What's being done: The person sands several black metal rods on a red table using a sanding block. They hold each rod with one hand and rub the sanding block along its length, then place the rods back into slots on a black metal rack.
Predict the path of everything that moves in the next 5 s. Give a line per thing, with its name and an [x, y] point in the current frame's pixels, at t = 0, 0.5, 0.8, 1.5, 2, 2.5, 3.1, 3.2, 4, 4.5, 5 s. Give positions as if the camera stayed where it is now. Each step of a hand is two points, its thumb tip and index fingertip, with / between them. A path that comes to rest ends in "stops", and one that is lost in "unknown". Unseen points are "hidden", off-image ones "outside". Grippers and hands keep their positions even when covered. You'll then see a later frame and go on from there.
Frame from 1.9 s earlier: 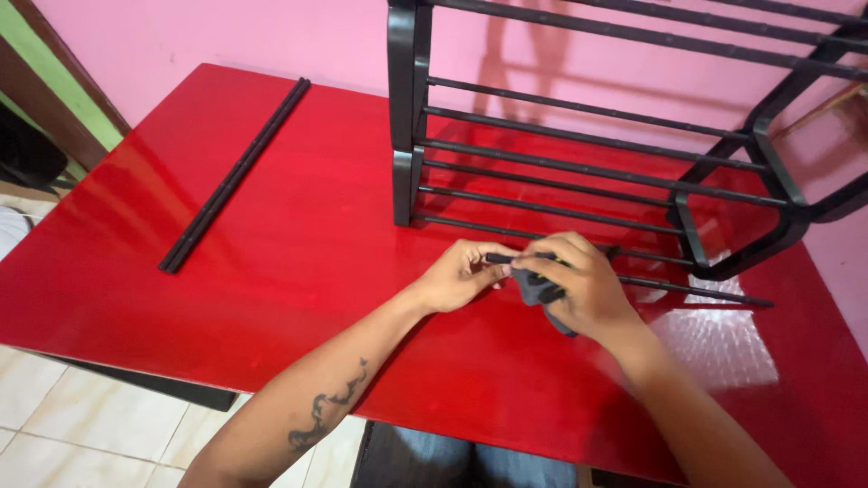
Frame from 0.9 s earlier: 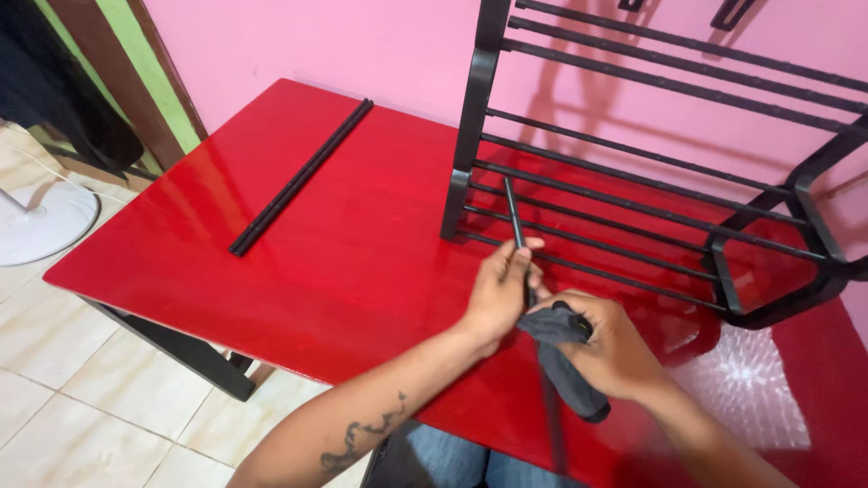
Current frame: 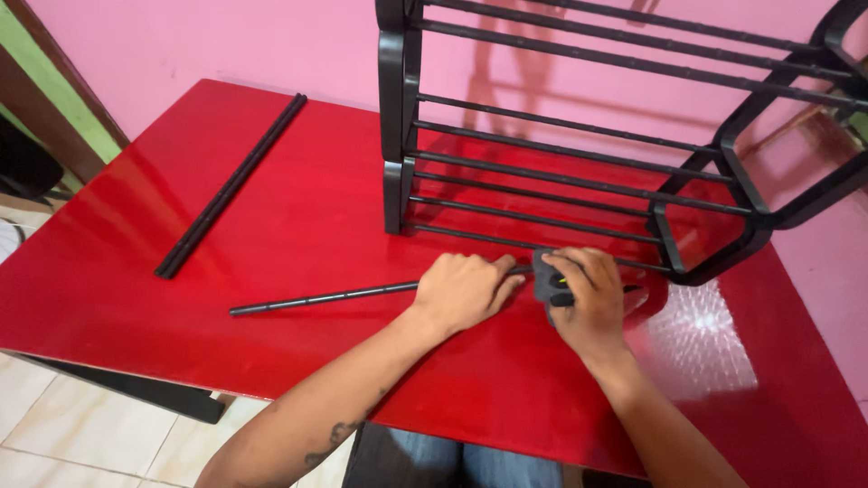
dark gray sanding block: [551, 278] [576, 284] [574, 284] [556, 282] [579, 281] [562, 287] [583, 295] [554, 290] [554, 285] [567, 281] [578, 279]
right hand: [558, 283]/[550, 260] [576, 278]/[572, 255] [581, 277]/[574, 254] [563, 277]/[556, 258] [575, 276]/[577, 259] [563, 284]/[563, 269] [584, 294]/[591, 270] [568, 286]/[569, 265] [559, 280]/[559, 262] [571, 274]/[572, 255] [585, 273]/[584, 251]

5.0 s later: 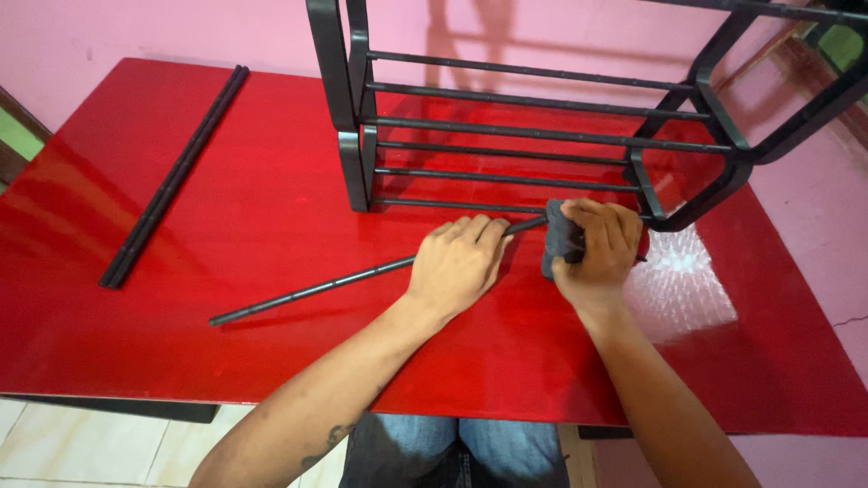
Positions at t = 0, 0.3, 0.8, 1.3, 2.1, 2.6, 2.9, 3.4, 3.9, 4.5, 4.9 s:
dark gray sanding block: [562, 240] [557, 241] [574, 235] [553, 242] [553, 245] [547, 247] [531, 256] [533, 246] [555, 238] [532, 248] [541, 246]
right hand: [568, 232]/[565, 210] [562, 241]/[562, 214] [577, 229]/[579, 208] [559, 233]/[560, 219] [562, 232]/[562, 221] [545, 235]/[547, 226] [536, 241]/[531, 234] [536, 235]/[527, 231] [550, 229]/[547, 225] [535, 237]/[530, 235] [539, 239]/[532, 236]

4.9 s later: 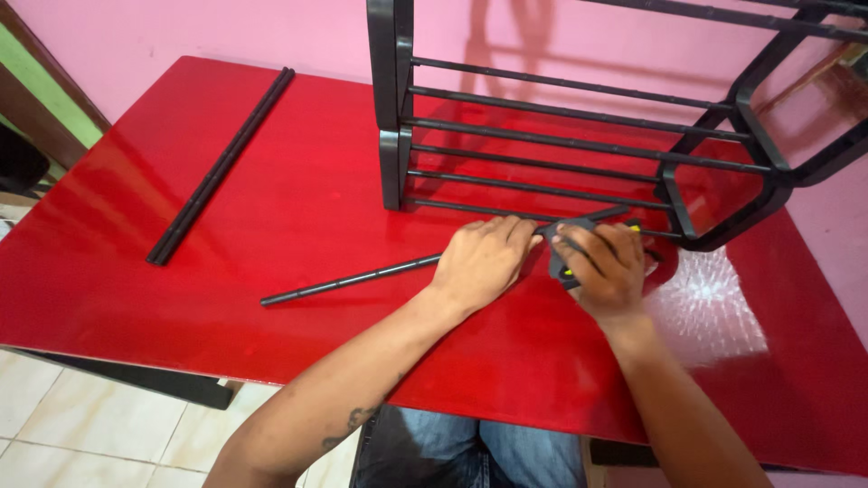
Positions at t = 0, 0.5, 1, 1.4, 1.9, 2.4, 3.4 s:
black metal rod: [438, 259] [437, 261] [438, 260] [436, 259] [431, 262] [467, 251] [484, 244]
dark gray sanding block: [567, 252] [601, 249] [615, 239] [610, 240] [568, 246] [592, 252] [565, 248]
right hand: [565, 245]/[558, 241] [604, 236]/[604, 224] [616, 228]/[620, 213] [607, 228]/[621, 212] [564, 245]/[564, 227] [590, 248]/[587, 227] [565, 241]/[560, 229]

